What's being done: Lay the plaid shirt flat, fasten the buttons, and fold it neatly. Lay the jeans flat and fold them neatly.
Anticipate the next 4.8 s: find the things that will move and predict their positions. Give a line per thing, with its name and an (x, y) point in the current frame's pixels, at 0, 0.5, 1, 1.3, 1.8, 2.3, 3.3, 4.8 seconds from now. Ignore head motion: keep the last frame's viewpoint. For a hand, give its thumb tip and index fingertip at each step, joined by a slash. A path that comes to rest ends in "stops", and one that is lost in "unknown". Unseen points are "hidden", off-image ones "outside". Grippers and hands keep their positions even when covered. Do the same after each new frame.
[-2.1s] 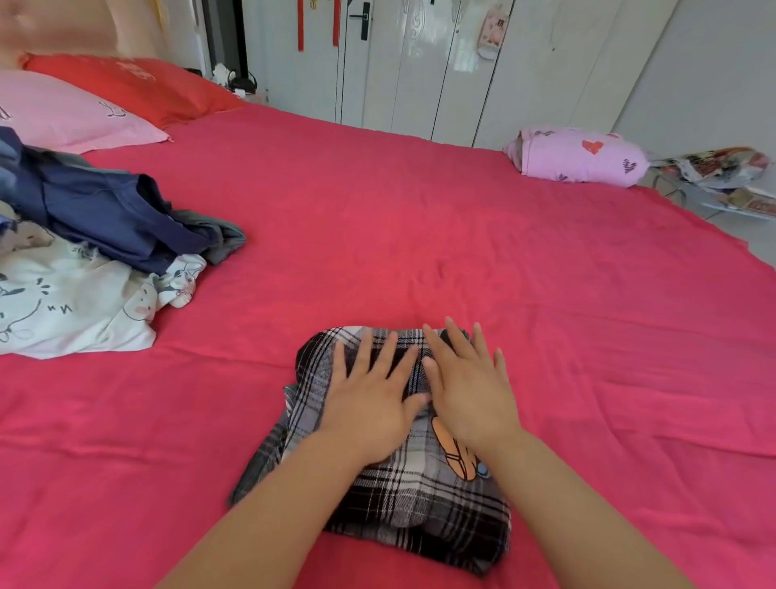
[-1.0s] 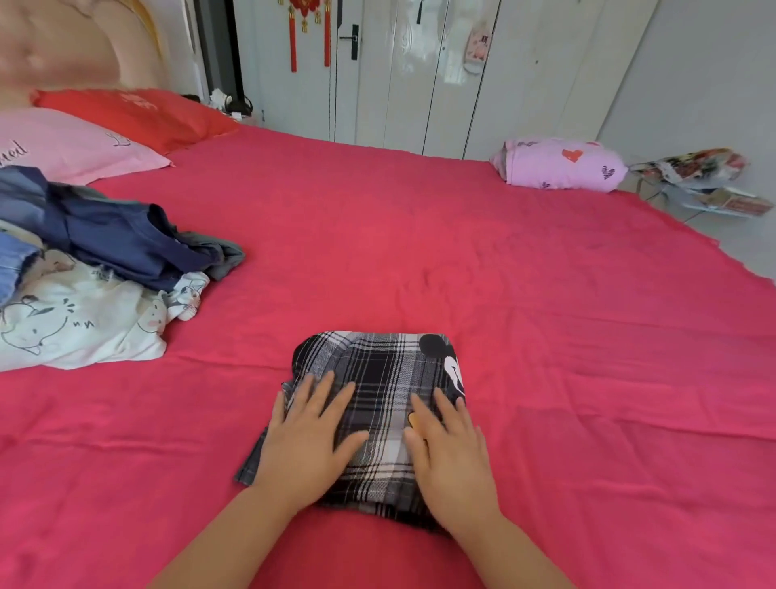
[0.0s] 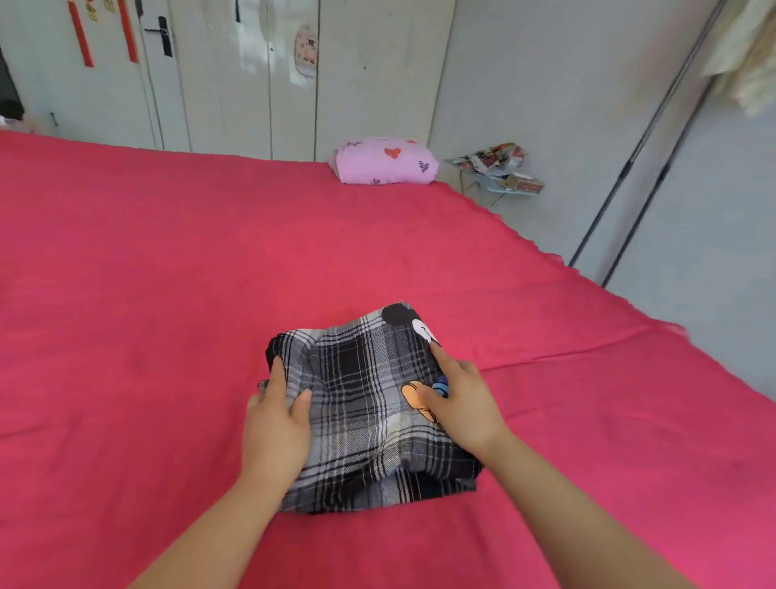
black and grey plaid shirt: (364, 413) (622, 396) (611, 414) (602, 415) (627, 412) hidden hidden hidden
left hand: (306, 385)/(275, 346) (562, 393)/(532, 346) (612, 407)/(588, 353) (587, 426)/(552, 374) (445, 397)/(425, 349) outside outside outside
right hand: (416, 380)/(429, 332) (647, 372)/(652, 333) (607, 368)/(605, 341) (613, 399)/(600, 367) (514, 398)/(515, 377) (108, 474)/(119, 418) outside outside

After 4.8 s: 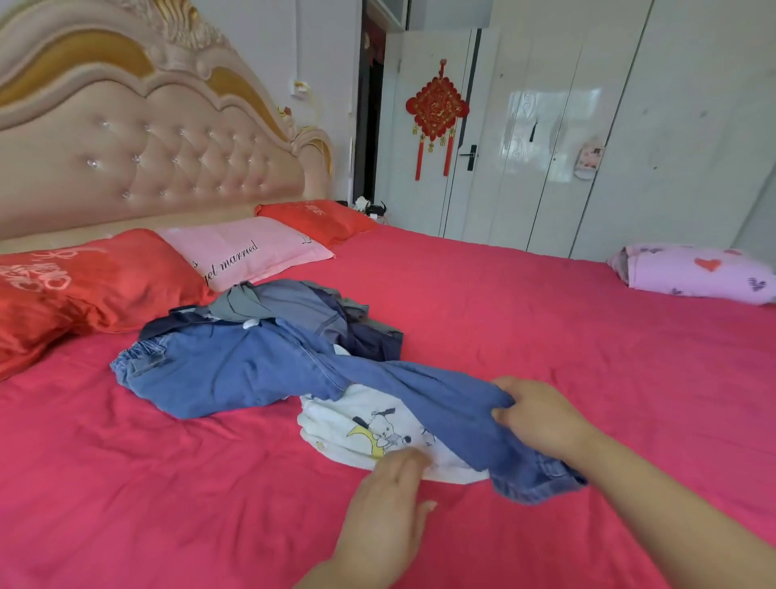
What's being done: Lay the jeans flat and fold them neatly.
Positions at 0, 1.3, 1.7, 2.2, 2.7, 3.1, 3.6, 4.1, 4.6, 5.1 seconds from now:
blue jeans with white drawstring: (339, 376) (409, 429) (460, 467) (620, 501) outside (691, 498) (618, 468) (532, 439) (512, 434) (578, 426)
white cartoon-print garment: (376, 435) (376, 435) (376, 435) (376, 435) (376, 435) (376, 435) (470, 432) (327, 385) (314, 396) (314, 406)
pile of navy, grey and striped clothes: (297, 316) (297, 316) (297, 316) (297, 316) (297, 316) (297, 316) (353, 370) (287, 335) (293, 350) (300, 352)
left hand: (440, 528)/(438, 472) (451, 394)/(448, 394) (570, 394)/(565, 402) (504, 413)/(471, 340) (472, 483)/(477, 411) (462, 487)/(473, 418) (409, 412)/(411, 401) (299, 357)/(289, 334) (354, 402)/(357, 385) (543, 404)/(535, 396)
right hand: (500, 408)/(478, 398) (486, 489)/(503, 397) (526, 403)/(533, 400) unknown

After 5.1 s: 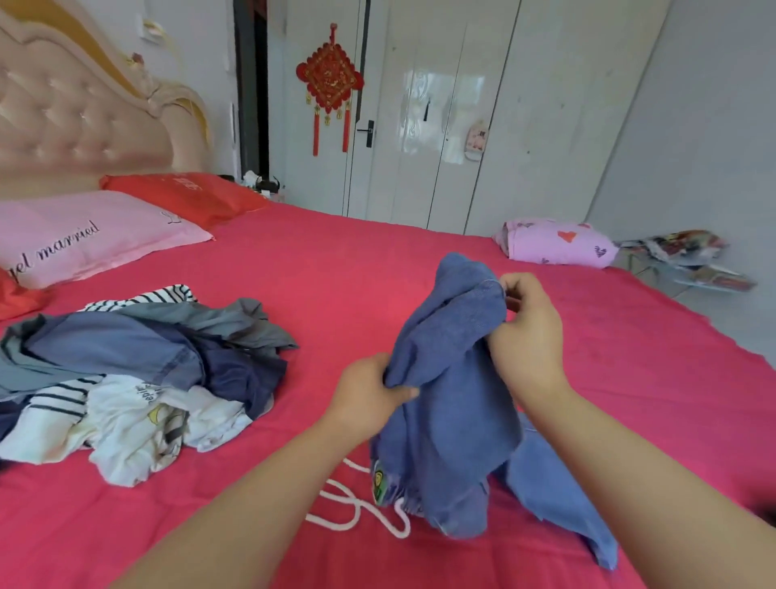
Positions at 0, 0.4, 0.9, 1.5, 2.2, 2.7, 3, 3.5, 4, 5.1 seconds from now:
blue jeans with white drawstring: (455, 401) (407, 428) (395, 551) (386, 547) (462, 479) (491, 535) (487, 534) (483, 581) outside (463, 547)
left hand: (419, 385)/(408, 378) (358, 330)/(348, 330) (298, 520)/(341, 475) outside/(289, 575) (341, 553)/(364, 499) (332, 535)/(317, 492) (281, 498)/(223, 446) outside/(249, 533) (273, 553)/outside (277, 431)/(262, 410)
right hand: (485, 308)/(489, 293) (520, 442)/(536, 415) (542, 538)/(519, 462) (461, 497)/(452, 491) (664, 420)/(646, 392) (613, 523)/(579, 486) (545, 549)/(540, 477) outside (565, 551)/(563, 564) (508, 500)/(511, 485)

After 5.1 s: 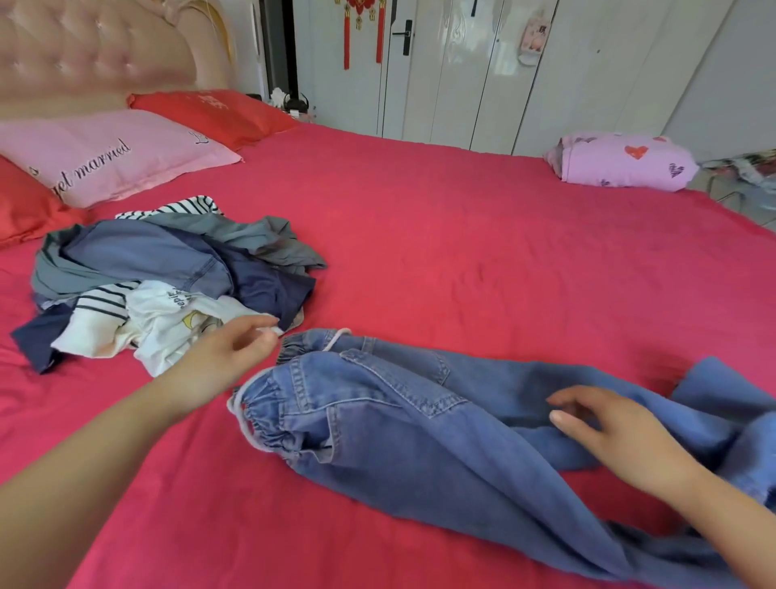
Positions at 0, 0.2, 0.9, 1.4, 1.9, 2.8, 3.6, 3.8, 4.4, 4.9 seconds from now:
blue jeans with white drawstring: (485, 455) (494, 451) (496, 416) (492, 443) (489, 433) (455, 428) (481, 436) (486, 435) (488, 459) (485, 451)
left hand: (296, 333)/(284, 317) (287, 431)/(285, 387) (292, 327)/(272, 329) (394, 422)/(365, 415) (375, 423)/(355, 384) (563, 409)/(568, 400) (547, 369)/(518, 383) (550, 376)/(521, 394) (559, 440)/(527, 440) (533, 395)/(520, 345)
right hand: (537, 416)/(542, 403) (553, 538)/(555, 449) (599, 362)/(612, 364) (514, 401)/(518, 383) (590, 430)/(598, 416) outside outside outside outside outside

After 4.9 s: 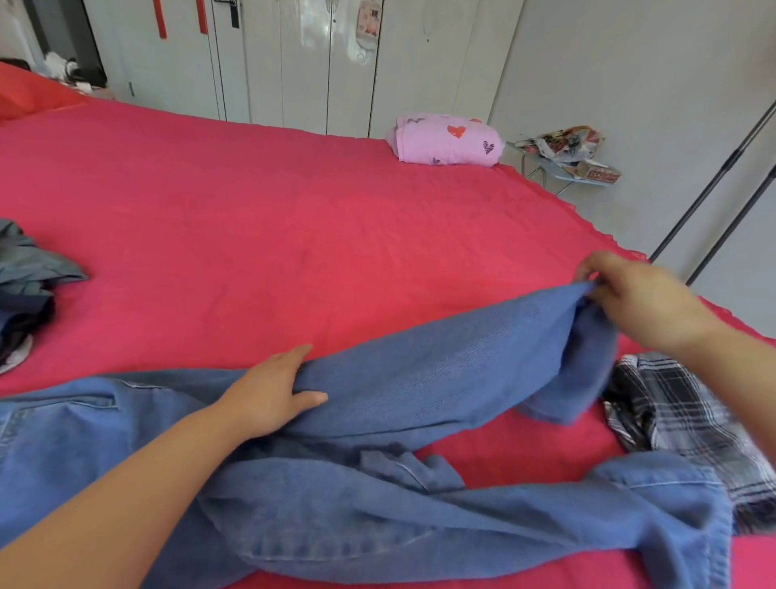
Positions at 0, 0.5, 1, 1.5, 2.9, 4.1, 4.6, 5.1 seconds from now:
blue jeans with white drawstring: (309, 455) (332, 470) (388, 472) (389, 461) (392, 446) (333, 446) (390, 408) (341, 433)
left hand: (325, 388)/(314, 334) (332, 417)/(322, 364) (437, 453)/(446, 401) (462, 469)/(453, 438) (414, 454)/(423, 396) (309, 364)/(313, 369) (326, 325)/(328, 314) (286, 461)/(275, 446)
right hand: (596, 286)/(574, 282) (570, 389)/(568, 347) (719, 421)/(680, 401) (736, 419)/(731, 400) (714, 374)/(732, 374) outside/(762, 405) (653, 305)/(675, 280) (464, 423)/(466, 392)

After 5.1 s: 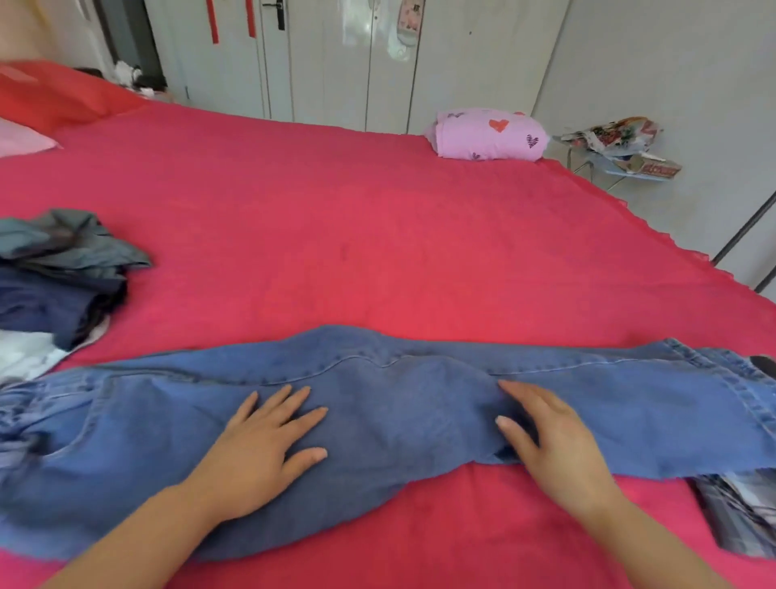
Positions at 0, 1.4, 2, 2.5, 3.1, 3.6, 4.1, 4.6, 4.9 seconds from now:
blue jeans with white drawstring: (376, 419) (105, 494) (118, 504) (206, 481) (238, 468) (324, 461) (242, 471) (264, 478) (274, 477)
left hand: (324, 441)/(312, 428) outside outside (235, 488)/(272, 415) (53, 563)/(36, 460) (125, 442)/(142, 427) (25, 431)/(29, 379) (130, 451)/(143, 380) (106, 468)/(128, 390)
right hand: (498, 417)/(502, 388) outside (227, 442)/(231, 405) (252, 363)/(207, 409) (313, 383)/(297, 380) (336, 394)/(334, 413) (217, 453)/(239, 452) (386, 399)/(387, 374) (389, 398)/(388, 387)

